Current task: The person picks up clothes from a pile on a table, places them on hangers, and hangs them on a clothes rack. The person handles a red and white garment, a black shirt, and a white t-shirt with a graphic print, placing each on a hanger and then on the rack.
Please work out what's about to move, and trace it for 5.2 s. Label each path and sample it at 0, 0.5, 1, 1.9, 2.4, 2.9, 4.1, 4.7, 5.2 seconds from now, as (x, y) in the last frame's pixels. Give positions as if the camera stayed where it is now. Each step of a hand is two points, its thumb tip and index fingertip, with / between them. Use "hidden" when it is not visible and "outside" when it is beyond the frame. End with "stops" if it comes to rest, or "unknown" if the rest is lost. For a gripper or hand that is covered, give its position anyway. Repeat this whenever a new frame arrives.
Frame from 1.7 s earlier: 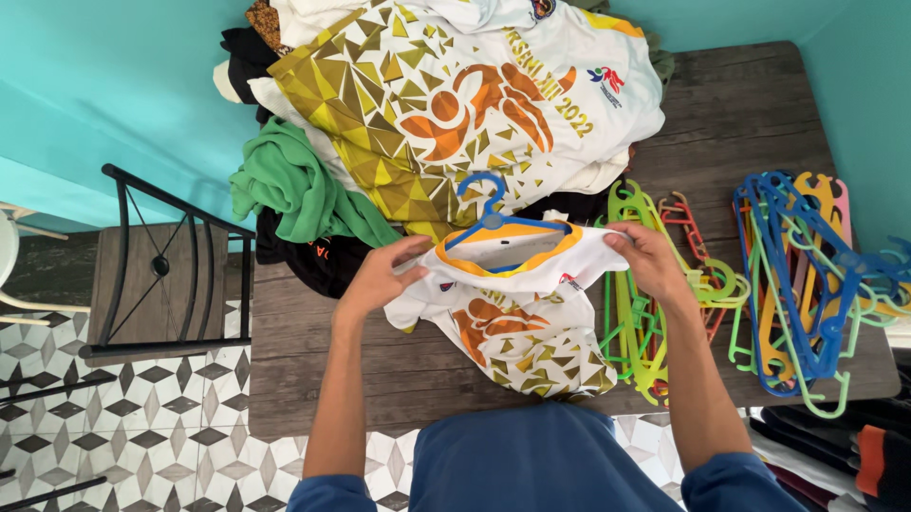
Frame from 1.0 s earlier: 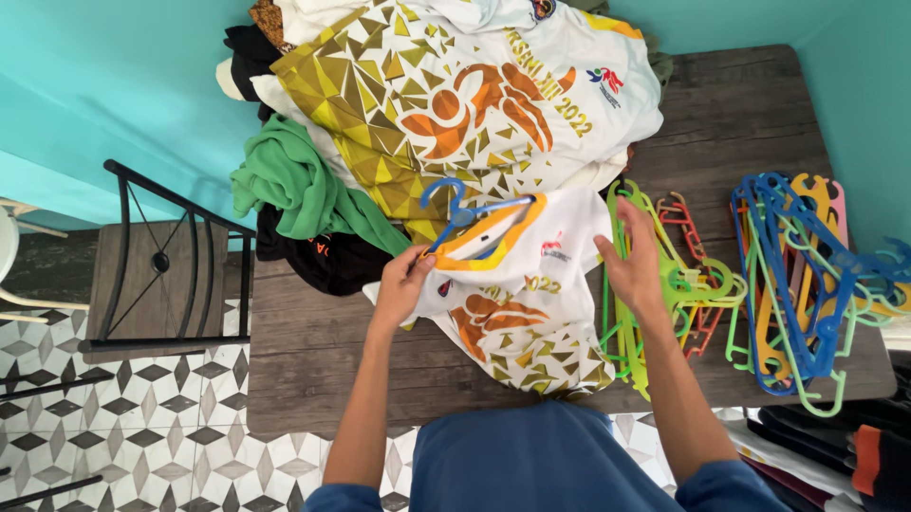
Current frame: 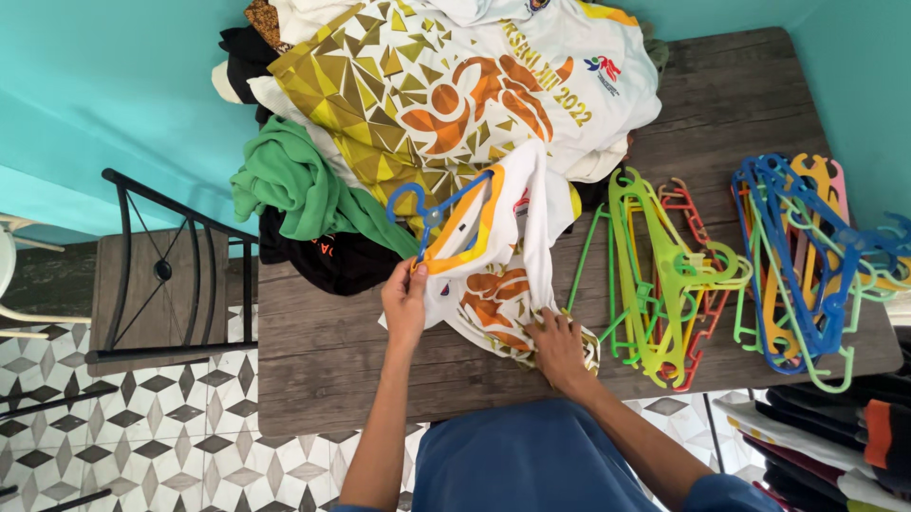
white graphic t-shirt with yellow collar: (498, 270) (504, 261) (548, 276) (721, 372) (719, 425) (691, 471) outside outside outside
blue plastic hanger: (433, 219) (435, 222) (475, 232) (655, 305) (687, 358) (700, 394) outside outside outside
left hand: (422, 265)/(425, 260) (427, 275)/(429, 265) (464, 293)/(465, 280) (625, 373)/(624, 354) (631, 425)/(640, 394) (612, 424)/(627, 400) outside outside outside
right hand: (540, 348)/(528, 325) (554, 313)/(555, 287) (601, 310)/(604, 288) (767, 421)/(777, 392) (764, 481)/(774, 455) outside/(716, 510) outside outside outside

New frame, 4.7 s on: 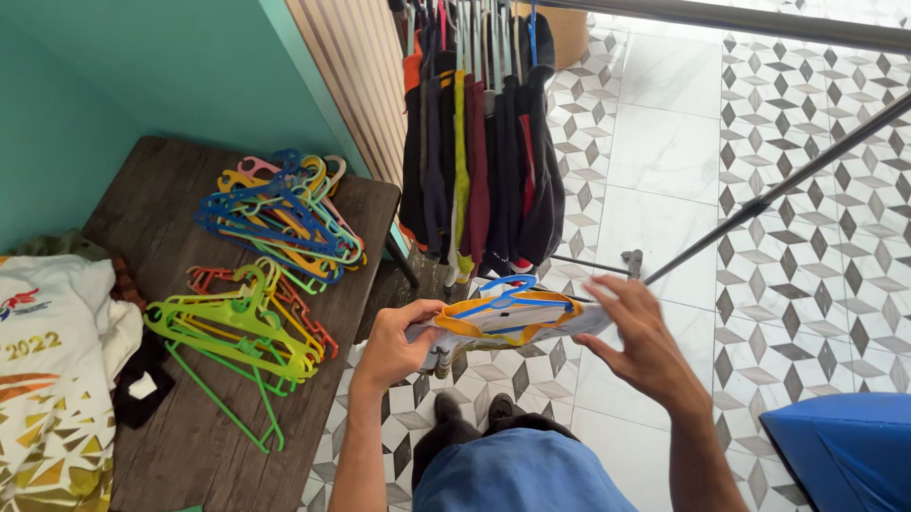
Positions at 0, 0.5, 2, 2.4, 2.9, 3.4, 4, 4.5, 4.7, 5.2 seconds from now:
white graphic t-shirt with yellow collar: (515, 327) (517, 317) (620, 269) (674, 246) (653, 222) (613, 163) (612, 132) (602, 136) stops
blue plastic hanger: (505, 299) (516, 284) (713, 217) (756, 191) (703, 133) (683, 42) (671, 26) (652, 39) stops
left hand: (438, 331)/(445, 308) (449, 301)/(460, 280) (530, 223)/(529, 184) (609, 175)/(567, 135) (634, 122)/(623, 103) (605, 191)/(611, 189) (601, 224)/(609, 218) (607, 217)/(606, 205) (610, 225)/(600, 211) (603, 202)/(591, 193)
right hand: (580, 338)/(586, 285) (580, 317)/(574, 301) (793, 300)/(779, 279) (801, 303)/(798, 283) (692, 261)/(710, 222) (662, 169)/(683, 122) (649, 134)/(670, 92) (628, 142)/(665, 97) (615, 150)/(670, 106) (628, 140)/(651, 126)

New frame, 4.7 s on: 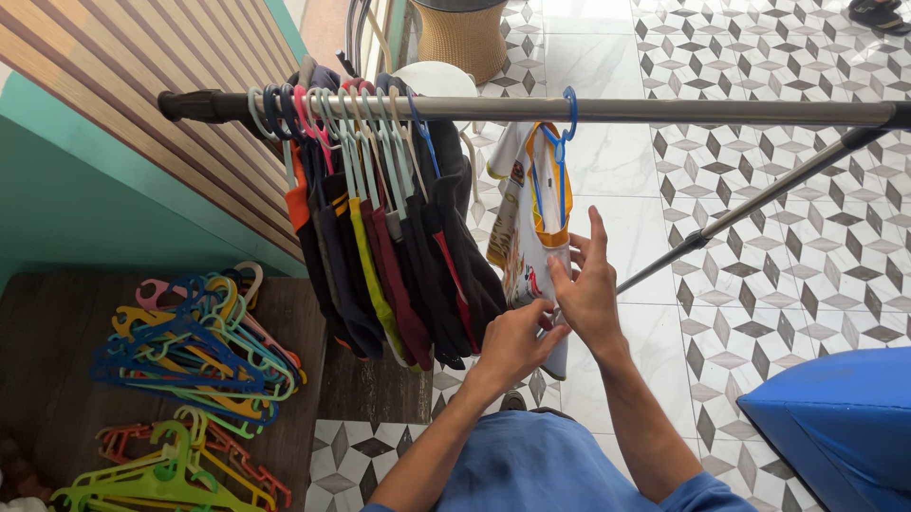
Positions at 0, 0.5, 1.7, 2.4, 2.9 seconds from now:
white graphic t-shirt with yellow collar: (532, 245) (534, 241) (532, 263) (484, 288) (488, 292)
blue plastic hanger: (561, 154) (561, 154) (552, 171) (458, 168) (459, 172)
left hand: (565, 330)/(552, 313) (553, 310)/(539, 299) (436, 139)/(425, 150) (436, 147)/(430, 152) (407, 143)/(395, 139)
right hand: (553, 258)/(595, 208) (564, 246)/(582, 229) (564, 130)/(574, 140) (444, 122)/(455, 131) (440, 134)/(455, 137)

